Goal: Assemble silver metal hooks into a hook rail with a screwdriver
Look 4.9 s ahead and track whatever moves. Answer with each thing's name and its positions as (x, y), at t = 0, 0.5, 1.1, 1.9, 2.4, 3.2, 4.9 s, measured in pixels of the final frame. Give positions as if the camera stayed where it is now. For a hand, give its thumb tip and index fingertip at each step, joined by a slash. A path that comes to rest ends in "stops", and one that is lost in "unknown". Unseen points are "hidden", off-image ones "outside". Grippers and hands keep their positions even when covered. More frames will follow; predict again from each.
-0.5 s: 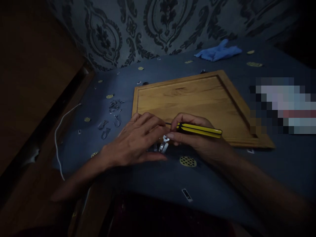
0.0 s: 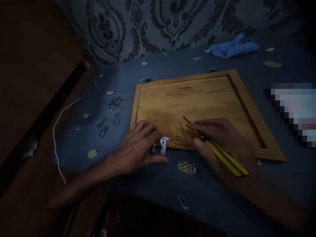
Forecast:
yellow and black screwdriver: (215, 149) (197, 171) (195, 172) (194, 173) (194, 174) (193, 174) (209, 184)
left hand: (174, 163)/(164, 139) (176, 162)/(163, 142) (173, 161)/(160, 138) (172, 161)/(166, 144) (170, 163)/(163, 139) (169, 160)/(162, 145) (169, 161)/(164, 142)
right hand: (192, 137)/(185, 127) (183, 153)/(167, 146) (182, 153)/(166, 148) (182, 153)/(168, 147) (184, 154)/(167, 148) (185, 155)/(168, 148) (189, 159)/(173, 149)

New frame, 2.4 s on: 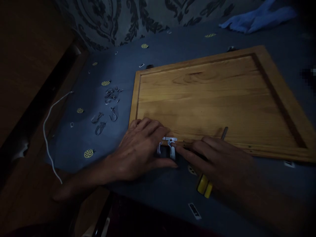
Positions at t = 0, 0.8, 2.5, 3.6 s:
yellow and black screwdriver: (207, 179) (207, 179) (232, 196) (211, 182)
left hand: (178, 166)/(169, 137) (176, 162)/(167, 144) (177, 163)/(170, 141) (174, 165)/(166, 133)
right hand: (194, 154)/(173, 147) (195, 156)/(174, 147) (202, 162)/(181, 150) (196, 154)/(174, 146)

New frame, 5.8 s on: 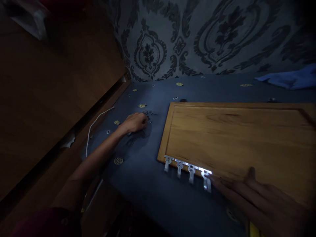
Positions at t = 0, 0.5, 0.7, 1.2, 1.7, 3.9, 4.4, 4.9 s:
yellow and black screwdriver: hidden hidden (254, 227) (256, 233) (256, 233) hidden (309, 180) (290, 176)
small metal screw: hidden hidden (145, 117) (200, 169) (207, 174) stops
left hand: (148, 127)/(147, 122) (146, 122)/(144, 118) (145, 120)/(145, 120) (203, 166)/(206, 169) (208, 172)/(214, 176) (211, 201)/(214, 162) (210, 199)/(216, 160) (210, 198)/(215, 159)

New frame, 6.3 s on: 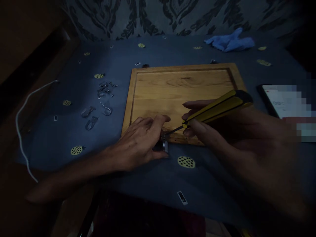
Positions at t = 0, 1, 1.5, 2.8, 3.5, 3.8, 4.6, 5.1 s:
yellow and black screwdriver: (207, 113) (229, 109) (213, 112) (205, 116) (217, 113) (209, 117) (176, 110) (174, 113)
left hand: (169, 156)/(170, 122) (164, 153)/(170, 121) (165, 154)/(170, 121) (162, 151)/(168, 121) (164, 154)/(168, 120) (164, 152)/(168, 121) (167, 153)/(166, 128) (168, 153)/(167, 127)
right hand: (183, 122)/(184, 110) (189, 110)/(203, 111) (179, 117)/(191, 117) (189, 123)/(192, 119) (189, 118)/(207, 118) (187, 122)/(198, 120) (164, 115)/(172, 116) (164, 122)/(162, 106)

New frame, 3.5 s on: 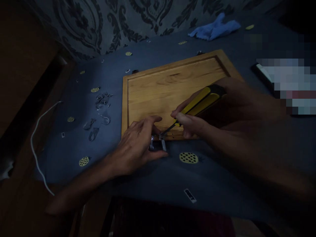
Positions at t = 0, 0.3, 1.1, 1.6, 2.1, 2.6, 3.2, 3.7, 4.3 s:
yellow and black screwdriver: (193, 107) (187, 112) (156, 111) (151, 115) (158, 111) (162, 113) (160, 112) (172, 107) (170, 110)
left hand: (165, 154)/(162, 120) (165, 151)/(162, 121) (168, 152)/(161, 128) (168, 151)/(162, 126) (168, 153)/(163, 122) (169, 153)/(163, 123) (168, 152)/(163, 123) (171, 156)/(163, 121) (156, 110)/(146, 85)
right hand: (171, 116)/(185, 113) (169, 120)/(178, 116) (146, 118)/(155, 117) (145, 124)/(139, 111) (158, 113)/(142, 89) (151, 115)/(170, 115) (146, 122)/(165, 115) (156, 116)/(174, 110) (154, 119)/(173, 115)

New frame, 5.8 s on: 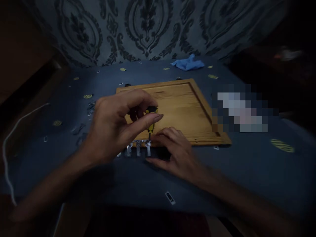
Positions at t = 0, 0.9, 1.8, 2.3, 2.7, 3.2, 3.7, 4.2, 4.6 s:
yellow and black screwdriver: (151, 123) (148, 123) (141, 122) (140, 122) (140, 126) (136, 125) (130, 122) (131, 127) (131, 129)
left hand: (161, 116)/(155, 115) (162, 113)/(153, 114) (161, 103)/(155, 112) (152, 113)/(144, 115) (158, 119)/(145, 119) (142, 120)/(145, 115) (136, 115)/(140, 111) (137, 119)/(137, 116) (144, 128)/(131, 125)

